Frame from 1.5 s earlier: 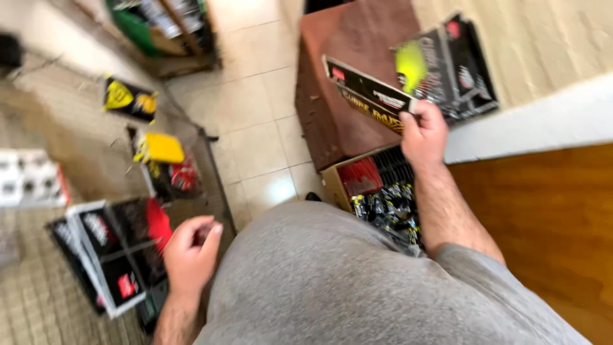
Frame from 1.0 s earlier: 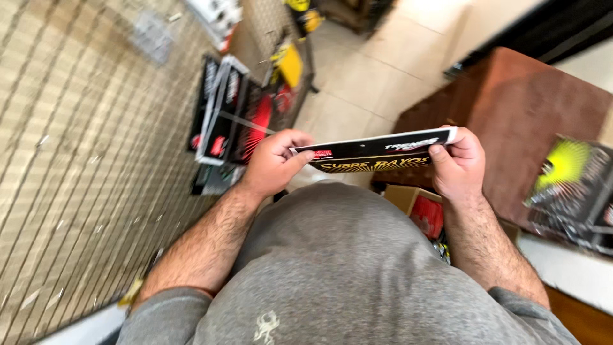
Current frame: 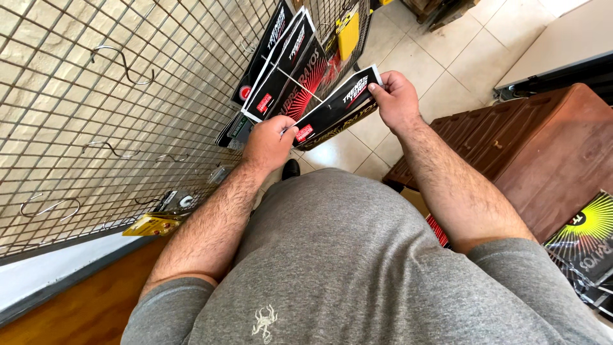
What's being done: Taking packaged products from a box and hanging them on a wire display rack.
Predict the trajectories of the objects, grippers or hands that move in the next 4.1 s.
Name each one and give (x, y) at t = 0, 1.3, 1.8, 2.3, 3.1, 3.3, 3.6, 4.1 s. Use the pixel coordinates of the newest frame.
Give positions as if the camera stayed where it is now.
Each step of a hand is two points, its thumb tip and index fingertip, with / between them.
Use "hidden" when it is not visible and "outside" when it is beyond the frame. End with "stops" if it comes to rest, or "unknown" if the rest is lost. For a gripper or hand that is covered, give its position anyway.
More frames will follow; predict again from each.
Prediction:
yellow spoke cover pack: (337, 110) (316, 98) (306, 80) stops
lime green spoke cover pack: (584, 236) (584, 236) (589, 233) outside (435, 157) (387, 148) (345, 121) (340, 117)
left hand: (297, 131)/(297, 126) (305, 110)/(299, 97) (387, 150)/(389, 144) (383, 151)/(384, 144) (404, 135)/(407, 84) (351, 140)/(349, 135) (308, 136)/(307, 133) (301, 130)/(298, 136)
right hand: (373, 85)/(374, 84) (564, 260)/(579, 263) outside outside (542, 177)/(540, 180) (460, 148)/(461, 148) (401, 97)/(401, 99) (379, 73)/(379, 75)

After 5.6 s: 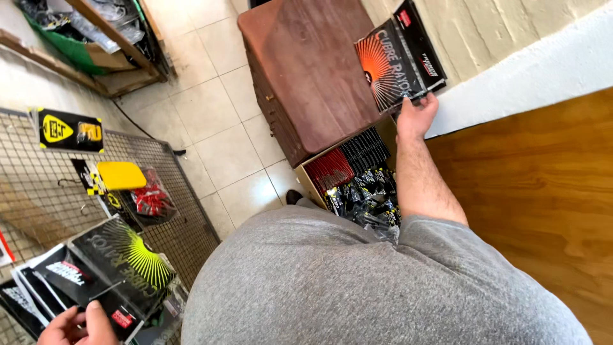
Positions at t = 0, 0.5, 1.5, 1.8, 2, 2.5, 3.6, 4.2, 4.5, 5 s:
orange spoke cover pack with orange lettering: (395, 63) (397, 60) (199, 224) (157, 254) (141, 270) (136, 275) (114, 292) (99, 279) (96, 280) (113, 267)
left hand: (95, 304)/(75, 310) (175, 250)/(168, 247) (166, 262)/(155, 255) (162, 301)/(161, 299) (140, 318)/(146, 316) (134, 327)/(141, 321) (128, 338)/(127, 337) (94, 295)/(89, 291) (78, 308)/(67, 296) (120, 299)/(92, 283)
right hand: (408, 99)/(426, 94) (417, 80)/(415, 79) (228, 177)/(223, 174) (170, 208)/(170, 206) (135, 221)/(139, 220) (133, 225)/(136, 225) (164, 256)/(153, 248) (270, 202)/(267, 195) (306, 189)/(302, 181) (395, 113)/(411, 107)

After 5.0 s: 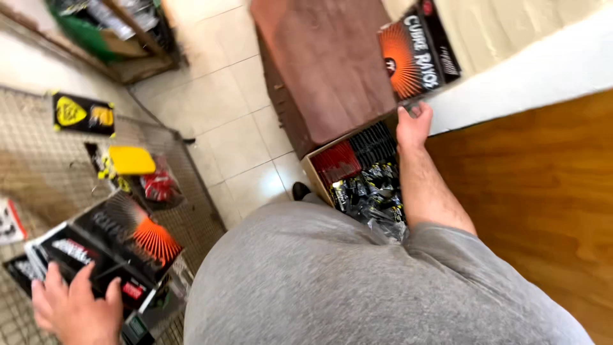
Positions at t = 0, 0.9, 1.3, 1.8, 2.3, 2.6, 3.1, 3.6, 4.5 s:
orange spoke cover pack with orange lettering: (115, 249) (100, 244) stops
orange spoke cover pack with white lettering: (416, 55) (384, 56) (282, 137) (192, 228) (162, 234) (160, 241) (156, 242) (147, 253) (117, 244)
left hand: (121, 280)/(94, 263) (173, 247)/(161, 237) (183, 233)/(157, 214) (165, 283)/(162, 281) (136, 296)/(137, 293) (128, 304)/(131, 300) (125, 307)/(126, 304) (124, 311)/(118, 311) (184, 215)/(179, 212)
right hand: (401, 107)/(418, 102) (402, 82)/(403, 83) (308, 126)/(307, 124) (174, 198)/(176, 195) (132, 206)/(133, 206) (133, 211)/(135, 210) (125, 212)/(128, 212) (165, 202)/(159, 187) (413, 93)/(441, 87)

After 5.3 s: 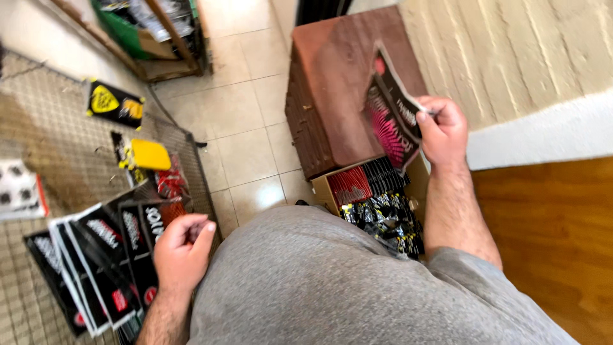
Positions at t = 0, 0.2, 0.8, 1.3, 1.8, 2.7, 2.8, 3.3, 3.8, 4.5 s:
pink spoke cover pack: (393, 113) (303, 147) (221, 247) (178, 231) (181, 232) (124, 252) (105, 254) (141, 246) (155, 233) (155, 233)
left hand: (209, 224)/(204, 217) (208, 222)/(183, 203) (180, 287)/(155, 275) (137, 280)/(140, 295) (130, 281)/(129, 297) (133, 270)/(122, 255) (128, 278)/(112, 264) (197, 252)/(180, 218) (292, 232)/(294, 218) (301, 201)/(303, 194)
right hand: (419, 113)/(424, 111) (344, 153)/(347, 149) (210, 234)/(212, 232) (134, 217)/(135, 215) (129, 213)/(129, 212) (381, 260)/(380, 254) (389, 265)/(388, 261) (387, 287)/(388, 283) (389, 283)/(392, 277) (378, 280)/(378, 285)

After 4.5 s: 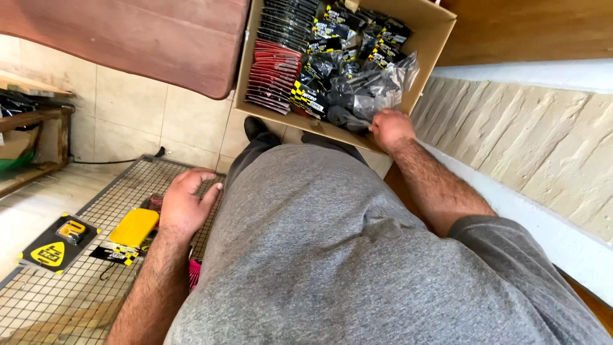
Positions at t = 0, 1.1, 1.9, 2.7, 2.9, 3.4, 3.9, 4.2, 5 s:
clear bag of red parts: (308, 100) (308, 100) (303, 96) (309, 102) (296, 109) (216, 21) outside stops
clear bag of red parts: hidden hidden hidden hidden hidden (305, 90) (309, 93) (321, 97) outside
left hand: (219, 186)/(214, 177) (300, 160)/(299, 151) (261, 161)/(258, 155) (277, 130)/(269, 95) (284, 114)/(280, 84) (201, 4)/(200, 11) outside (284, 90)/(278, 53) outside
right hand: (371, 129)/(375, 130) (381, 138)/(385, 131) (310, 112)/(315, 108) (324, 115)/(334, 113) (321, 116)/(331, 118) (309, 103)/(316, 93) (318, 104)/(326, 104) (337, 108)/(349, 109) (343, 120)/(337, 115)

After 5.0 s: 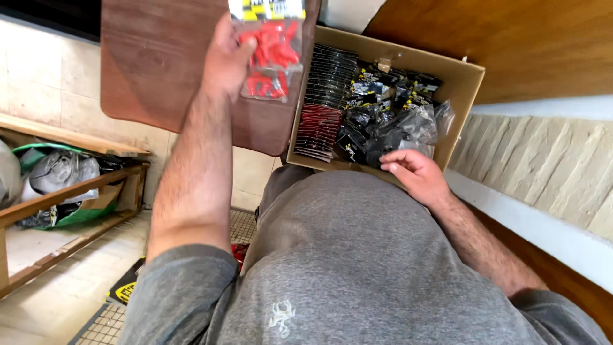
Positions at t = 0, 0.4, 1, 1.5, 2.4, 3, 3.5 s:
clear bag of red parts: (270, 36) (265, 49) hidden hidden (259, 39) (259, 39) hidden
clear bag of black parts: (352, 146) (352, 146) (349, 131) (364, 129) (326, 169) (256, 85) (262, 60)
left hand: (253, 43)/(253, 17) (253, 49)/(243, 43) (270, 168)/(267, 161) (301, 159)/(299, 146) (315, 173)/(315, 157) (247, 89)/(243, 86) (245, 60)/(241, 58)
right hand: (389, 163)/(383, 158) (383, 161)/(382, 155) (340, 149)/(357, 129) (368, 140)/(368, 124) (342, 167)/(343, 155) (426, 181)/(428, 169) (416, 170)/(415, 163)

